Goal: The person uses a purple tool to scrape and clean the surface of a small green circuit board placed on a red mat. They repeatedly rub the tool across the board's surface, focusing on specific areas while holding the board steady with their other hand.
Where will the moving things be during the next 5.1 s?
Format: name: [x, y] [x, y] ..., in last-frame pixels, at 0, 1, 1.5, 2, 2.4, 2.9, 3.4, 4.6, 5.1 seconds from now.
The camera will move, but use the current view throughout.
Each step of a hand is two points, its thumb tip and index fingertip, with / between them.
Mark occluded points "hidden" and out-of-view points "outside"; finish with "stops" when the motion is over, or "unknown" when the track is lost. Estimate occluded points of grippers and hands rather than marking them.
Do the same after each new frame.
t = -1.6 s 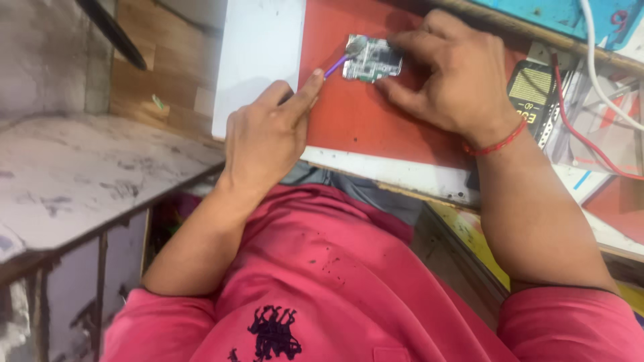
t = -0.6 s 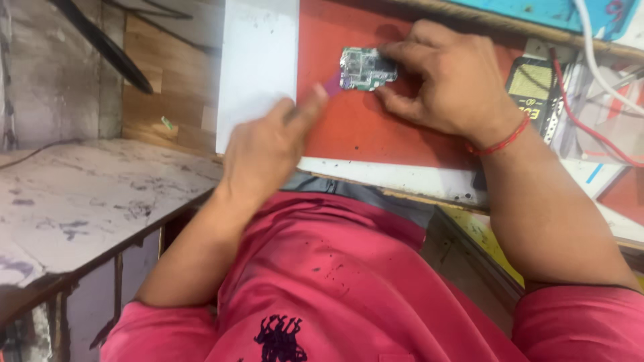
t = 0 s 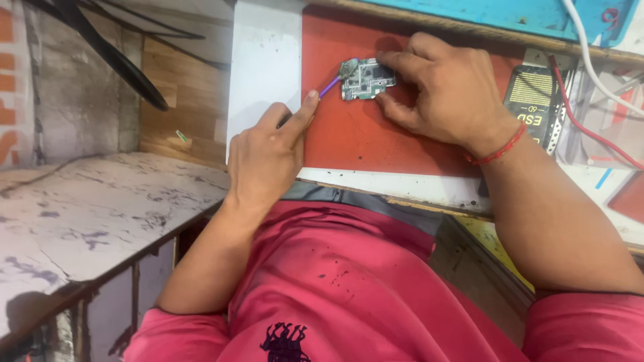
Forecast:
purple toothbrush: [323, 92] [337, 93] [329, 102] [319, 94] [317, 89] [326, 84] [321, 91] [346, 96] [350, 99]
left hand: [301, 135]/[323, 100] [311, 137]/[335, 102] [306, 137]/[330, 104] [298, 132]/[319, 100] [298, 127]/[318, 97] [299, 134]/[325, 98] [295, 129]/[321, 99] [310, 130]/[334, 92] [309, 129]/[333, 90]
right hand: [383, 101]/[382, 59] [378, 103]/[386, 63] [380, 102]/[389, 64] [381, 99]/[386, 61] [383, 94]/[385, 57] [389, 85]/[388, 60] [392, 83]/[388, 61] [388, 81]/[389, 57] [382, 85]/[385, 57]

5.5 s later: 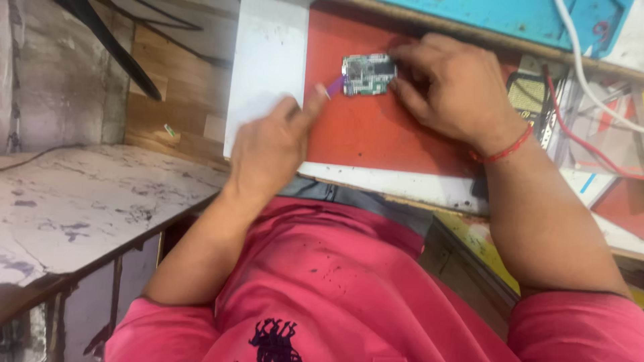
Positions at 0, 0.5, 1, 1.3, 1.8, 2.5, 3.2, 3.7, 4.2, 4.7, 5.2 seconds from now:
purple toothbrush: [330, 89] [334, 102] [329, 96] [335, 102] [339, 104] [335, 106] [339, 102] [339, 94] [340, 90] [348, 88] [336, 92]
left hand: [300, 129]/[327, 98] [303, 123]/[323, 93] [300, 122]/[324, 92] [295, 126]/[322, 92] [300, 127]/[328, 96] [300, 126]/[325, 93] [312, 128]/[337, 98] [312, 126]/[338, 93] [311, 124]/[339, 93] [317, 123]/[343, 90] [311, 126]/[336, 92]
right hand: [396, 85]/[391, 58] [398, 86]/[398, 62] [400, 86]/[400, 62] [398, 86]/[400, 63] [397, 86]/[401, 66] [396, 87]/[402, 68] [396, 88]/[398, 62] stops

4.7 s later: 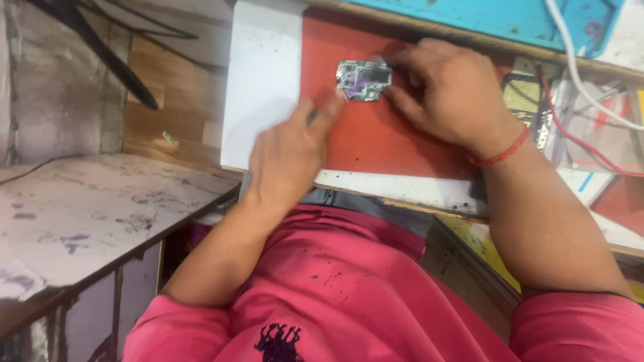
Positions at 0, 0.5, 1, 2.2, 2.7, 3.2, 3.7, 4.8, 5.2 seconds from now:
purple toothbrush: [348, 92] [337, 96] [331, 104] [348, 89] [359, 112] [341, 118] [346, 106] [340, 93] [339, 101]
left hand: [318, 127]/[343, 94] [312, 130]/[337, 96] [303, 131]/[325, 96] [322, 135]/[340, 100] [348, 149]/[358, 103] [306, 154]/[323, 111] [309, 134]/[328, 96] [310, 132]/[330, 91] [312, 135]/[333, 92]

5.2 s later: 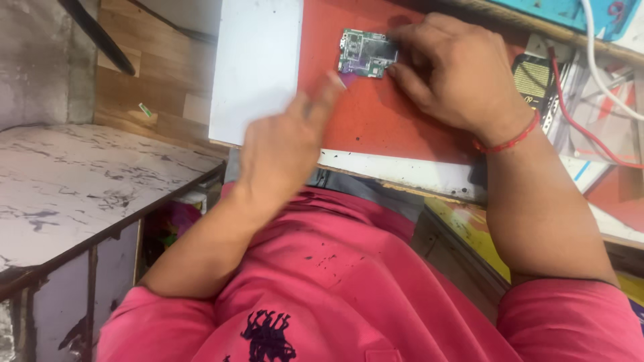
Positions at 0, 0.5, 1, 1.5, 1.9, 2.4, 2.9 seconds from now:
purple toothbrush: [343, 80] [337, 85] [324, 83] [469, 71] [397, 93] [414, 80] [439, 72]
small green circuit board: [367, 53] [372, 57] [365, 53] [365, 53] [386, 69] [391, 64] [417, 59]
left hand: [312, 116]/[338, 70] [301, 109]/[327, 68] [313, 116]/[331, 110] [367, 84]/[358, 49] [376, 97]/[362, 58] [375, 95]/[377, 36] [383, 88]/[378, 34]
right hand: [404, 71]/[405, 43] [406, 70]/[408, 44] [387, 82]/[385, 56] [458, 91]/[464, 78] [415, 130]/[398, 78] [425, 136]/[407, 92] [454, 119]/[440, 77]

